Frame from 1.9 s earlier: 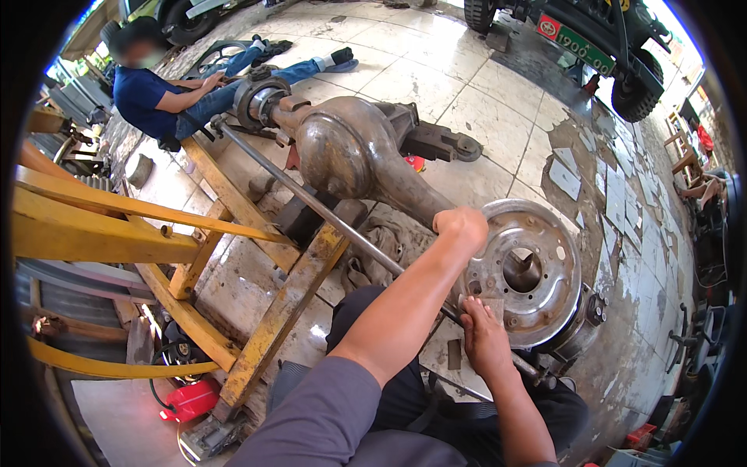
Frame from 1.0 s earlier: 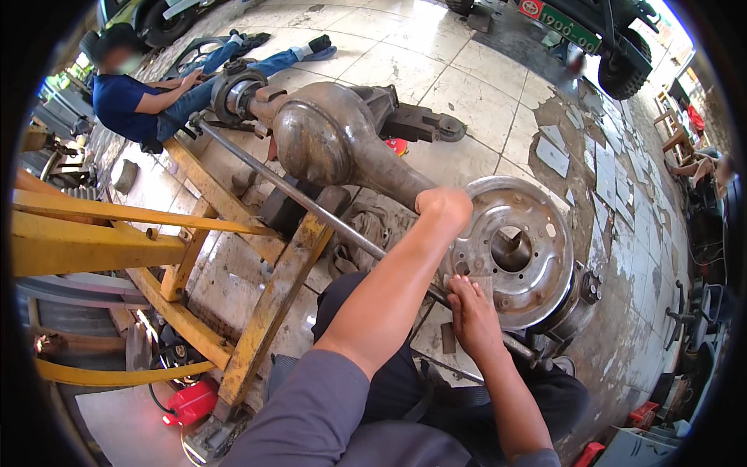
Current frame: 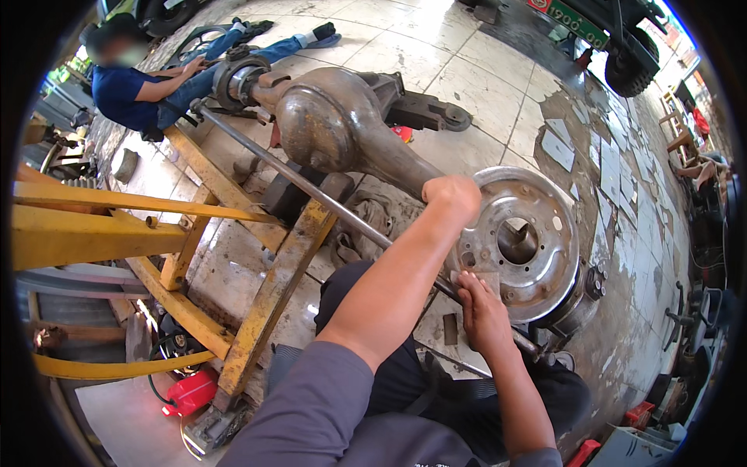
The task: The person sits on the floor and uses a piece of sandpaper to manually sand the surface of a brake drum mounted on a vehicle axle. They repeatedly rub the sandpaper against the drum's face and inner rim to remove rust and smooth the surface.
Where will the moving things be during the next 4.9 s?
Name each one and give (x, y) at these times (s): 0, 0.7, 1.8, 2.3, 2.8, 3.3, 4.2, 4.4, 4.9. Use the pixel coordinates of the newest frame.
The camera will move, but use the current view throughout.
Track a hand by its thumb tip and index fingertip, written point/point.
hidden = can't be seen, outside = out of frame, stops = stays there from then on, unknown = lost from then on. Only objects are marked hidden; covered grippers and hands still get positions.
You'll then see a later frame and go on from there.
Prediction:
piece of reddish-brown sandpaper: (479, 285) (479, 285) (478, 281) (479, 286) (479, 282) (479, 286) (479, 282) (479, 287) (509, 264)
right hand: (461, 291)/(462, 278) (459, 292)/(460, 277) (459, 289)/(460, 277) (463, 290)/(464, 280) (461, 286)/(462, 275) (465, 290)/(464, 279) (463, 286)/(462, 276) (467, 292)/(466, 282) (500, 269)/(501, 253)

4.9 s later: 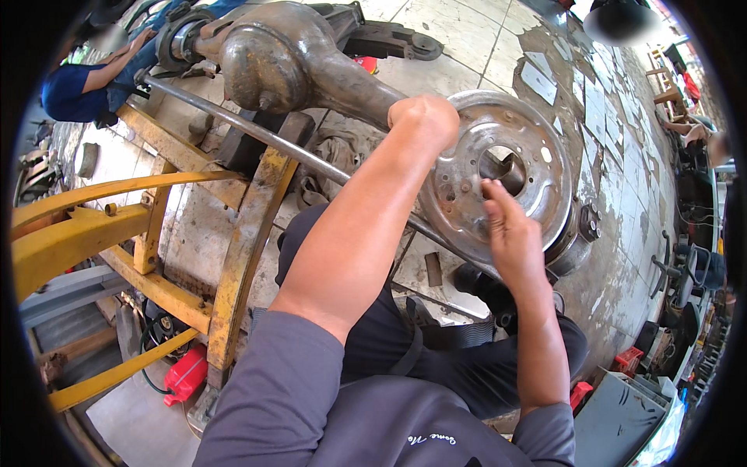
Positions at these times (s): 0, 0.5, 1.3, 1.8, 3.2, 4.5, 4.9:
piece of reddish-brown sandpaper: (495, 198) (485, 201) (471, 204) (472, 201) (550, 216) (551, 217) (465, 208)
left hand: (447, 138)/(430, 133) (444, 138)/(430, 137) (446, 137)/(431, 136) (446, 137)/(430, 138) (542, 185)/(532, 179) (539, 172)/(526, 134) (471, 104)/(455, 78)

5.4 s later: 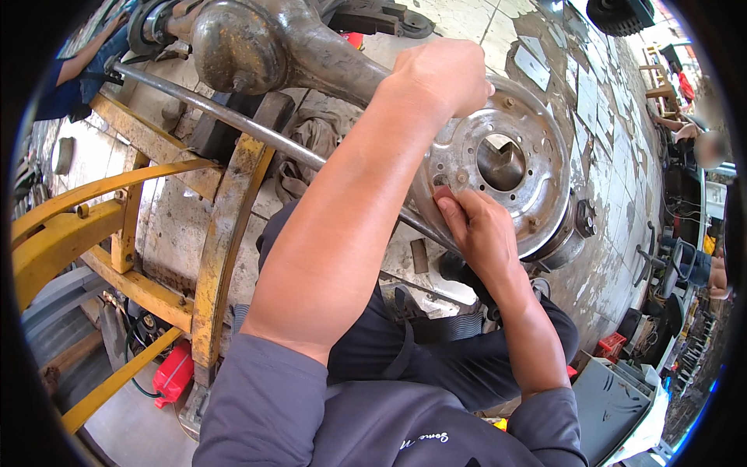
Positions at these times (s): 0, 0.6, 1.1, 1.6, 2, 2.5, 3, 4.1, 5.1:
piece of reddish-brown sandpaper: (445, 194) (448, 196) (442, 186) (433, 166) (435, 167) (443, 182) (435, 168) (445, 190) (457, 168)
left hand: (484, 90)/(464, 64) (482, 93)/(463, 71) (436, 113)/(415, 111) (438, 114)/(420, 114) (435, 111)/(418, 115) (436, 109)/(422, 113) (437, 111)/(421, 113) (430, 115)/(422, 113) (424, 115)/(428, 114)
right hand: (444, 202)/(450, 202) (447, 199)/(451, 199) (440, 189)/(449, 194) (434, 176)/(442, 181) (435, 173)/(446, 183) (440, 185)/(454, 196) (435, 175)/(447, 185) (448, 194)/(451, 189) (457, 183)/(457, 170)

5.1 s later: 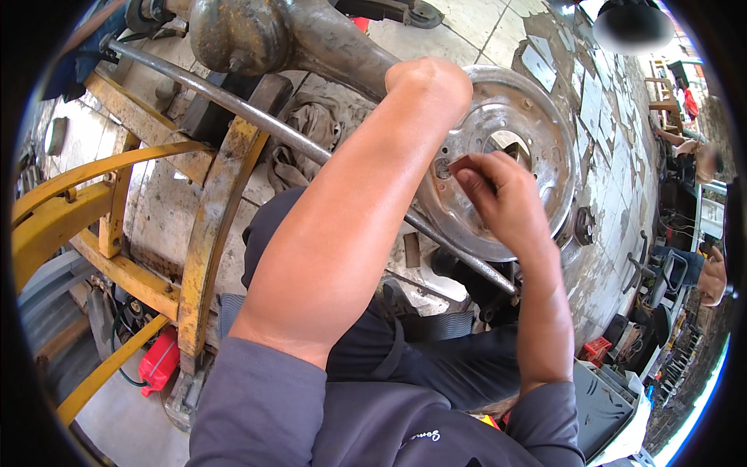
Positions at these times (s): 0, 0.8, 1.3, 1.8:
piece of reddish-brown sandpaper: (462, 166) (459, 202) (454, 188) (456, 185)
left hand: (431, 108)/(435, 107) (441, 106)/(431, 105) (449, 110)/(430, 106) (448, 110)/(426, 105)
right hand: (461, 181)/(462, 168) (430, 233)/(448, 186) (427, 225)/(447, 184) (417, 232)/(449, 186)

